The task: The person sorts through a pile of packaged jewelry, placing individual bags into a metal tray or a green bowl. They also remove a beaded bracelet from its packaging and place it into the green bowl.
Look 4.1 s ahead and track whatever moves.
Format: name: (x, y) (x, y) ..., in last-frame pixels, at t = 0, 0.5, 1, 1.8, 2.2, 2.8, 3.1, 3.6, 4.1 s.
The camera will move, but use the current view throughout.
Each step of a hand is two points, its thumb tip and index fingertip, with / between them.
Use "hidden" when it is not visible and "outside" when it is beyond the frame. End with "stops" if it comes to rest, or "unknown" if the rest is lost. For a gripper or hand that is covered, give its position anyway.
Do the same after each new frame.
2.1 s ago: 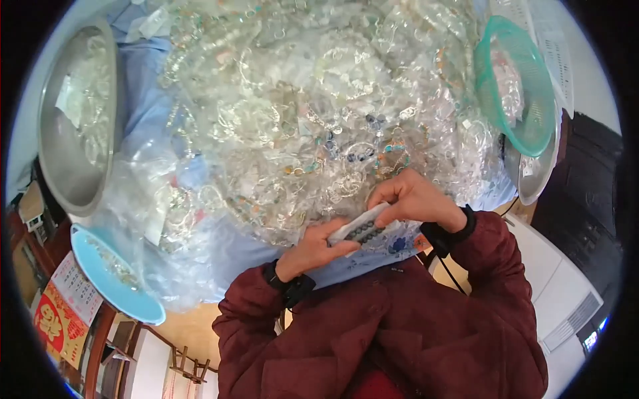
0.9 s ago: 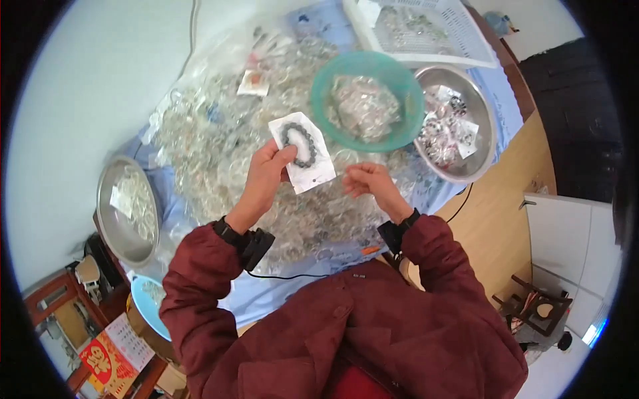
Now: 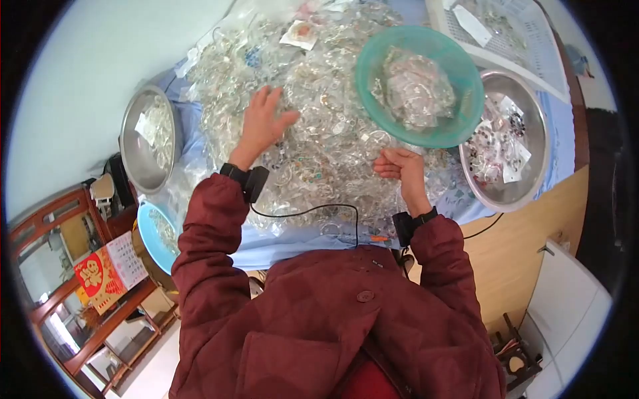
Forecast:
silver bangle in clear bag: hidden hidden (248, 154) (210, 215) (238, 228) (238, 230) (238, 232) (256, 232) (258, 228)
left hand: (291, 107)/(279, 87) (288, 127)/(277, 105) (253, 165)/(244, 142) (189, 212)/(200, 199) (225, 226)/(234, 223) (229, 234)/(233, 233) (218, 235)/(225, 238) (250, 239)/(252, 244) (248, 235)/(251, 237)
right hand: (388, 149)/(382, 152) (388, 150)/(382, 152) (377, 164)/(378, 157) (227, 216)/(231, 214) (243, 220)/(244, 215) (246, 226)/(248, 222) (248, 219)/(250, 216) (254, 228)/(256, 223) (263, 213)/(264, 211)

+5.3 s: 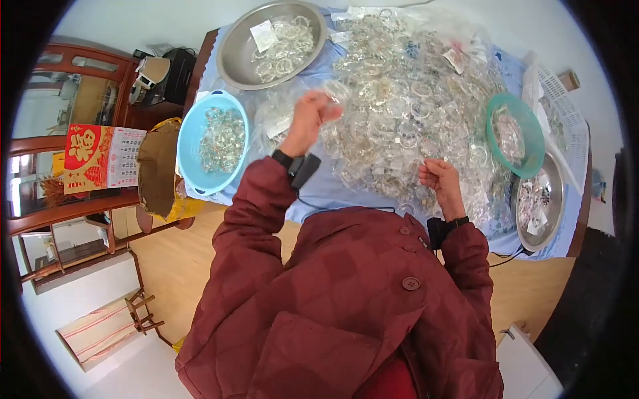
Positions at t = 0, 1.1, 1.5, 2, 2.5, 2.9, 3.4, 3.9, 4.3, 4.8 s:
silver bangle in clear bag: hidden (382, 121) (415, 141) (411, 152) (380, 116) hidden hidden hidden hidden hidden
silver bangle in clear bag: hidden hidden hidden hidden hidden hidden hidden (349, 120) (377, 138) (388, 161)
left hand: (324, 95)/(328, 95) (370, 116)/(374, 118) (404, 132)/(408, 137) (402, 152)/(401, 160) (370, 117)/(370, 122) (355, 89)/(358, 89) (348, 160)/(347, 155) (351, 129)/(343, 119) (372, 128)/(375, 128) (380, 162)/(380, 166)
right hand: (429, 161)/(425, 160) (421, 147)/(414, 147) (423, 147)/(419, 145) (424, 149)/(421, 147) (425, 160)/(422, 162) (429, 164)/(425, 165) (419, 174)/(414, 176) (423, 172)/(418, 172) (414, 152)/(408, 153) (398, 158)/(398, 162)

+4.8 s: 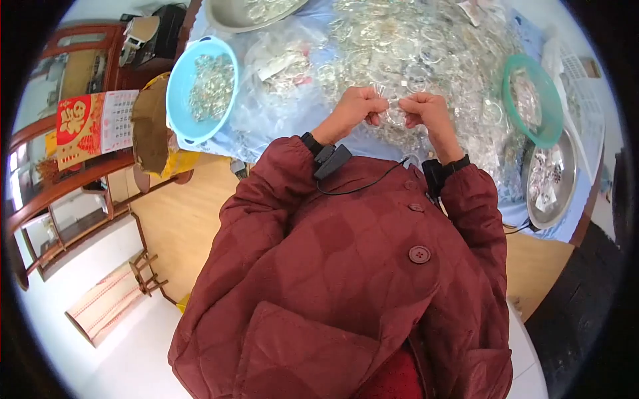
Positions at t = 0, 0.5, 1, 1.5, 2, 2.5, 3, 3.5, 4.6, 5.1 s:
silver bangle in clear bag: hidden (327, 74) (327, 74) (330, 72) (393, 67) (390, 67) (388, 63) (396, 59) (322, 18) (299, 9)
silver bangle in clear bag: hidden hidden hidden hidden (406, 96) (414, 91) (432, 88) (446, 86) (431, 89) (437, 92)
left hand: (383, 103)/(382, 108) (297, 94)/(300, 91) (335, 97)/(325, 86) (336, 79)/(327, 71) (388, 74)/(391, 70) (378, 63)/(382, 62) (377, 64)/(379, 66) (385, 67)/(384, 64) (313, 25)/(315, 25) (282, 15)/(285, 14)
right hand: (403, 100)/(404, 105) (418, 107)/(415, 110) (425, 111)/(421, 112) (422, 112)/(418, 114) (414, 94)/(407, 96) (423, 92)/(419, 95) (442, 91)/(438, 92) (450, 92)/(447, 91) (438, 92)/(436, 89) (442, 95)/(438, 89)

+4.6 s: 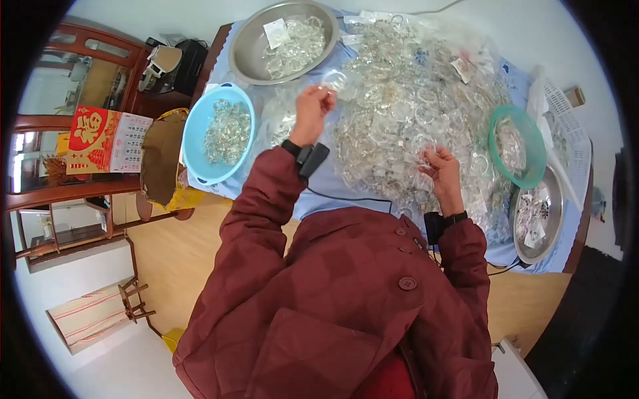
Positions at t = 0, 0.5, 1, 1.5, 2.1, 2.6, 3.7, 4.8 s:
silver bangle in clear bag: (334, 83) (314, 71) hidden hidden hidden hidden hidden hidden
left hand: (326, 89)/(328, 89) (300, 76)/(303, 75) (386, 105)/(391, 106) (401, 139)/(401, 143) (335, 90)/(337, 89) (355, 96)/(357, 79) (373, 74)/(363, 60) (401, 42)/(389, 29)
right hand: (429, 151)/(427, 147) (432, 153)/(429, 148) (431, 147)/(428, 140) (430, 152)/(428, 151) (448, 174)/(445, 173) (446, 200)/(443, 198) (469, 165)/(479, 156) (460, 158)/(473, 147)

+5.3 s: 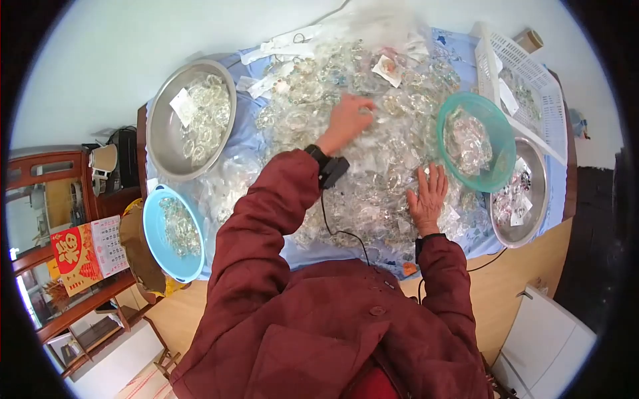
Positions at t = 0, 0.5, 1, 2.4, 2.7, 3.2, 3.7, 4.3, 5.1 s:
red bracelet in white packet: (388, 70) (389, 70) (380, 81) (388, 147) stops
left hand: (366, 117)/(366, 105) (391, 76)/(387, 62) (391, 78)/(380, 57) (325, 119)/(323, 113) (297, 88)/(276, 74) (317, 79)/(297, 66) (354, 108)/(359, 96) (378, 96)/(383, 81) (414, 74)/(421, 67)
right hand: (409, 189)/(422, 168) (411, 189)/(425, 176) (412, 188)/(425, 177) (413, 192)/(425, 179) (414, 190)/(425, 177) (414, 188)/(423, 173) (411, 190)/(424, 181) (414, 190)/(425, 184) (417, 189)/(426, 177)

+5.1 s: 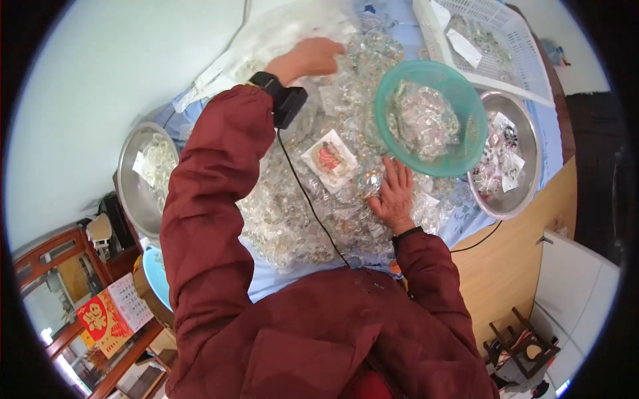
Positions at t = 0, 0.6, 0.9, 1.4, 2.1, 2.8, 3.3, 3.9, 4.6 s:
red bracelet in white packet: (330, 160) (330, 160) (330, 160) (330, 160) (330, 160) (331, 194) (330, 214) (321, 208) (304, 229)
left hand: (333, 66)/(341, 53) (392, 74)/(394, 60) (364, 93)/(362, 86) (344, 173)/(349, 152) (343, 258)/(341, 255) (344, 273)/(359, 267) (322, 247)/(333, 237) (314, 243)/(324, 234) (301, 251)/(282, 230)
right hand: (373, 193)/(382, 175) (372, 195)/(384, 181) (370, 195)/(383, 176) (371, 184)/(383, 163) (378, 189)/(381, 177) (371, 253)/(388, 247) (353, 208)/(364, 204) (351, 191)/(360, 186) (374, 219)/(378, 216)

